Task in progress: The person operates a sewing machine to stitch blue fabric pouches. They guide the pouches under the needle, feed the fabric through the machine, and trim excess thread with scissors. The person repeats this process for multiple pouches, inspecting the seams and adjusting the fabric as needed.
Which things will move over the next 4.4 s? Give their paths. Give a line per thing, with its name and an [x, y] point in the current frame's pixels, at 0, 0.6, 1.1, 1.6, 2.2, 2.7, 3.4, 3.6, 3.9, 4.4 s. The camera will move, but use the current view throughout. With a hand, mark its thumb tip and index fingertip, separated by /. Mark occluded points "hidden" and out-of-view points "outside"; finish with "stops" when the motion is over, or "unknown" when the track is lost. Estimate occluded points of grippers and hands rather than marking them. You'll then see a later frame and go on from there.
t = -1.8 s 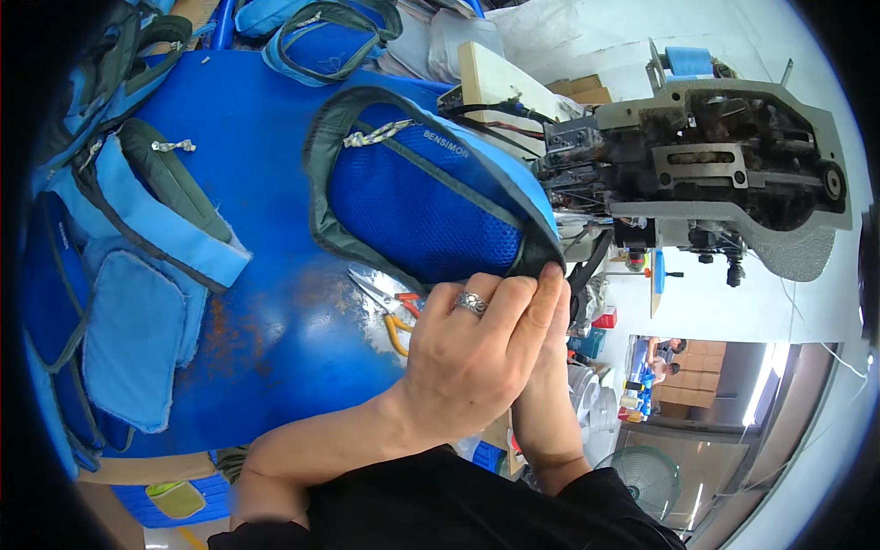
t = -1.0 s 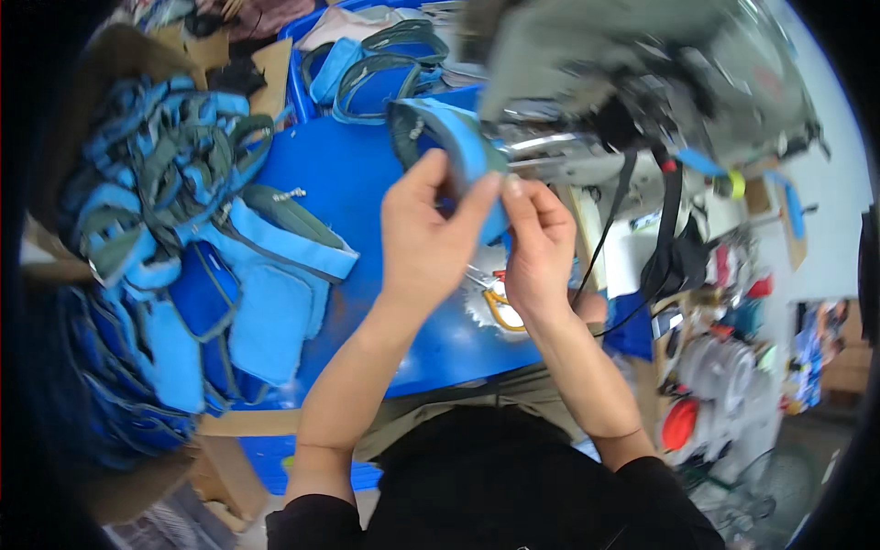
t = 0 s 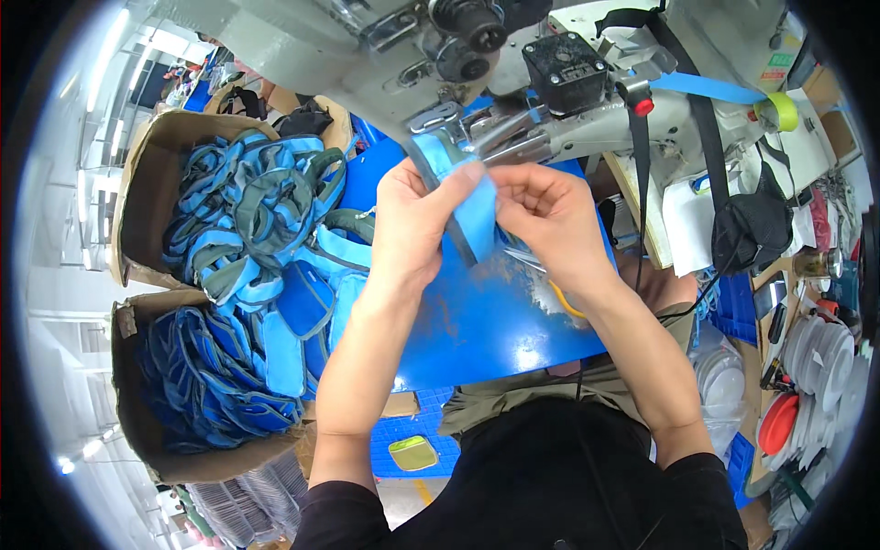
blue and grey fabric pouch: [457, 195] [454, 208] [460, 199] [458, 202] [457, 203] [452, 188] [447, 218] [452, 207] [449, 199] [453, 215]
left hand: [476, 169]/[471, 163] [434, 167]/[455, 169] [473, 176]/[478, 181] [435, 178]/[450, 169] [465, 198]/[472, 194] [466, 176]/[466, 164] [410, 162]/[435, 155] [433, 171]/[448, 169] [442, 173]/[458, 172] [414, 157]/[463, 151]
right hand: [492, 205]/[484, 181] [496, 227]/[490, 202] [499, 227]/[493, 200] [495, 216]/[492, 187] [493, 224]/[493, 199] [484, 196]/[486, 173] [476, 194]/[484, 174] [472, 197]/[481, 180] [475, 198]/[484, 179] [477, 191]/[478, 179]

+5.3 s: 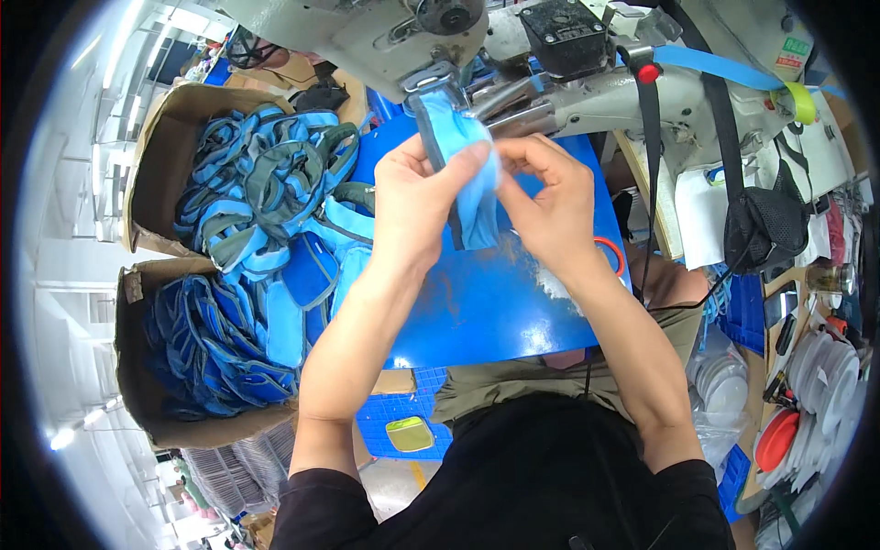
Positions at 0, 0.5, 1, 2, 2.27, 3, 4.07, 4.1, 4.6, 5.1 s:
blue and grey fabric pouch: [459, 165] [451, 166] [449, 161] [474, 181] [471, 181] [475, 194] [478, 180] [475, 180] [482, 205] [478, 191]
left hand: [480, 151]/[478, 143] [463, 138]/[460, 132] [466, 145]/[458, 127] [471, 127]/[458, 109] [445, 118]/[450, 108] [432, 108]/[438, 96] [506, 211]/[505, 200] [502, 207]/[501, 199] [433, 102]/[448, 103] [431, 90]/[448, 83]
right hand: [494, 170]/[492, 149] [481, 157]/[486, 140] [474, 182]/[483, 161] [481, 169]/[483, 146] [476, 167]/[475, 149] [485, 162]/[474, 152] [490, 158]/[488, 143] [480, 161]/[478, 143] [488, 166]/[473, 156] [486, 155]/[473, 147]

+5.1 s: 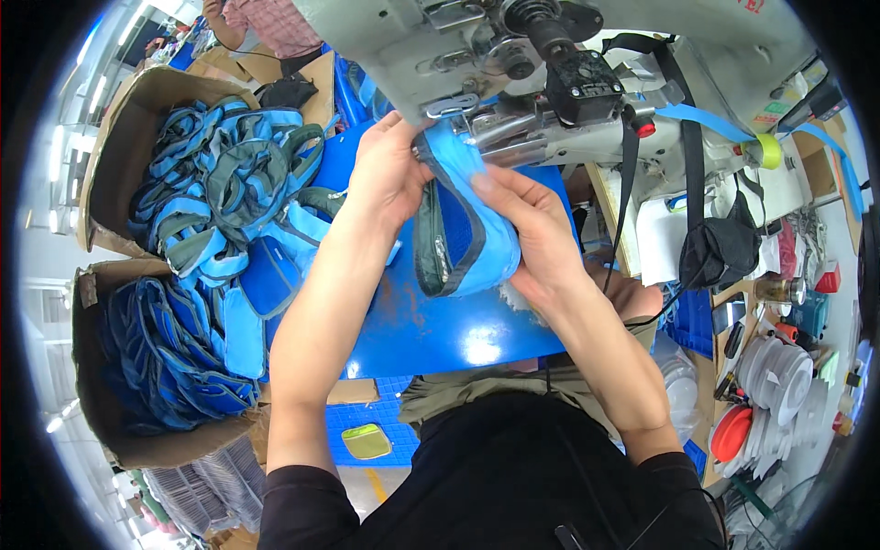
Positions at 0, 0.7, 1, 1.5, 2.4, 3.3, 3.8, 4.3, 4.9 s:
blue and grey fabric pouch: [463, 213] [454, 152] [440, 142] [452, 147] [444, 292] [395, 338] [346, 220] [361, 184] [371, 146]
scissors with red and yellow handles: [528, 281] [528, 281] [528, 281] [528, 281] [559, 288] [535, 288] stops
left hand: [424, 107]/[439, 100] [399, 103]/[420, 102] [469, 179]/[464, 171] [489, 200]/[484, 180] [351, 266]/[380, 253] [274, 305]/[334, 263] [336, 287]/[331, 236] [338, 244]/[332, 190] [325, 145]/[352, 130]
right hand: [480, 181]/[463, 171] [687, 162]/[685, 132] unknown

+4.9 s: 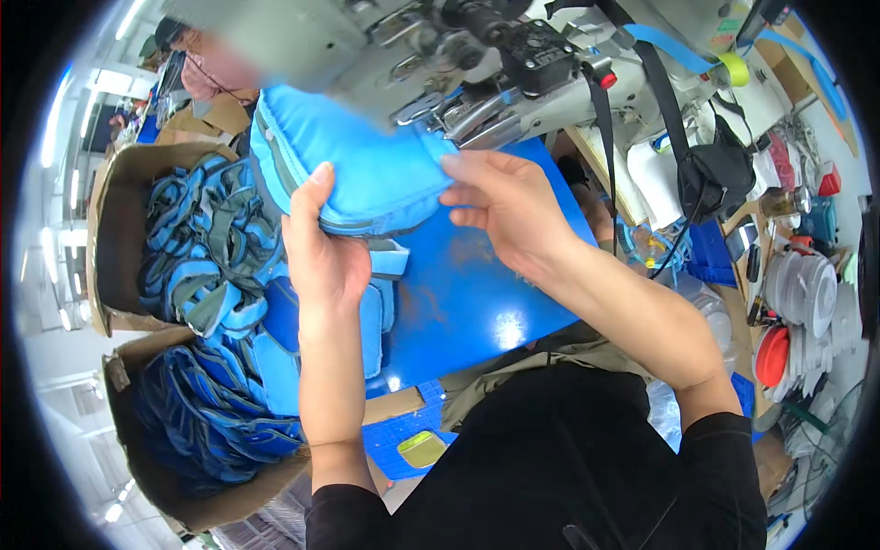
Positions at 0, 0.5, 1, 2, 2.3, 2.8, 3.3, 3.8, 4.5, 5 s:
blue and grey fabric pouch: [355, 162] [347, 149] [347, 150] [331, 134] [326, 136] [324, 147] [329, 186] [339, 204] [372, 251] [406, 257]
left hand: [311, 173]/[333, 152] [315, 168]/[319, 141] [320, 163]/[320, 137] [335, 163]/[333, 134] [342, 172]/[333, 139] [375, 192]/[348, 158] [418, 217]/[384, 191] [426, 228]/[404, 206] [401, 309]/[388, 279] [367, 305]/[383, 285]
right hand: [450, 160]/[445, 168] [448, 153]/[441, 158] [441, 148]/[446, 147] [441, 145]/[447, 160] [441, 145]/[446, 158] [449, 144]/[448, 155] [757, 86]/[747, 80] unknown

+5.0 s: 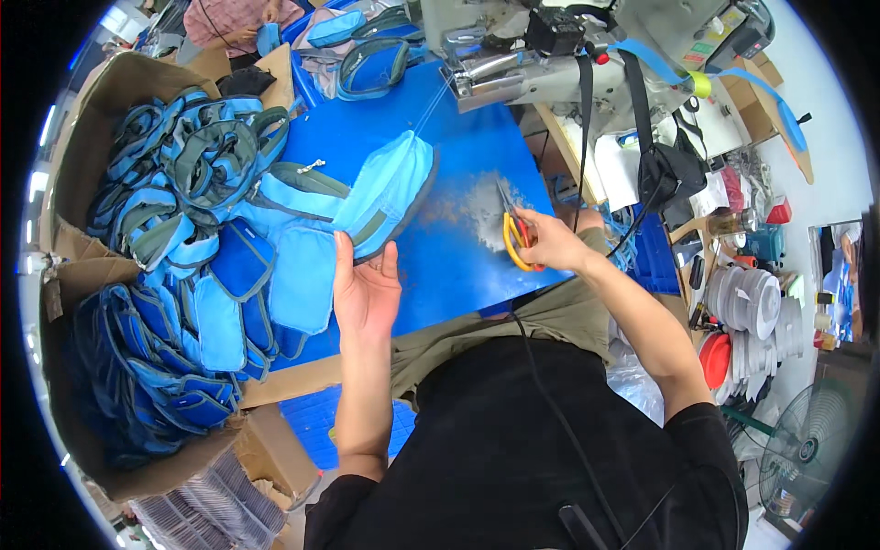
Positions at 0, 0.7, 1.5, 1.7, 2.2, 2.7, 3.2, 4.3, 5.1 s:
blue and grey fabric pouch: [385, 195] [380, 239] [483, 316] [486, 326] [491, 362] [482, 338] [471, 336] [527, 300] [518, 306]
scissors with red and yellow handles: [513, 220] [491, 211] [477, 202] stops
left hand: [336, 238]/[355, 221] [312, 262]/[332, 246] [430, 303]/[439, 271] [432, 313]/[439, 283] [440, 366]/[470, 347] [421, 319]/[460, 316] [454, 339]/[464, 323] [496, 280]/[497, 264] [472, 272]/[485, 275]
right hand: [512, 249]/[511, 206] [493, 232]/[494, 197] [509, 318]/[508, 283] [513, 329]/[520, 306] [500, 316]/[520, 329] [496, 299]/[526, 315] [467, 304]/[492, 310] [552, 261]/[552, 276] [556, 256]/[577, 274]

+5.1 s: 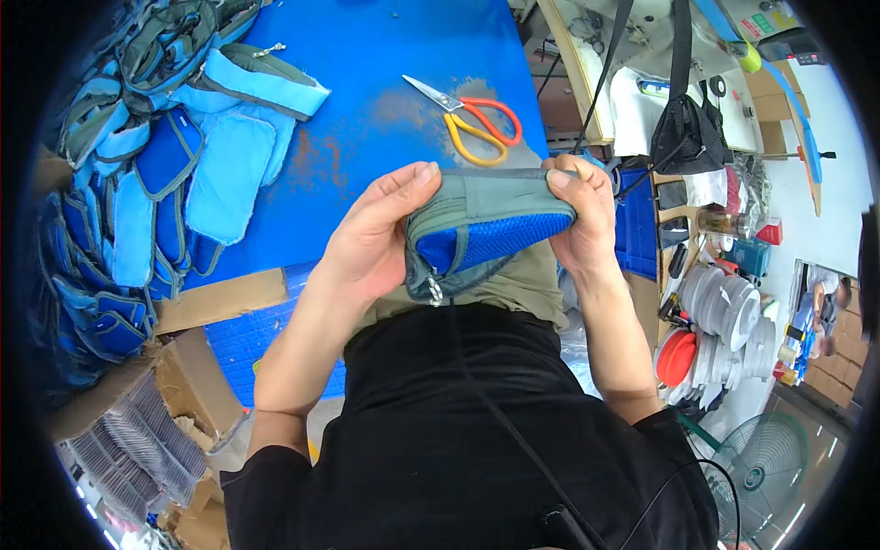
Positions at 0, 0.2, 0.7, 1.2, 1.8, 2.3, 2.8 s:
blue and grey fabric pouch: [488, 231] [484, 218] [473, 180] [473, 212] [480, 196] [471, 198] [419, 161]
left hand: [430, 168]/[448, 176] [452, 175]/[459, 184] [391, 162]/[386, 142] [375, 213]/[417, 195] [374, 149]/[427, 150] [353, 155]/[393, 148] [310, 158]/[308, 136]
right hand: [551, 176]/[574, 207] [531, 176]/[544, 197] [556, 148]/[581, 191] [558, 126]/[527, 136] [573, 133]/[536, 139] [594, 147]/[558, 145] [516, 145]/[521, 138]

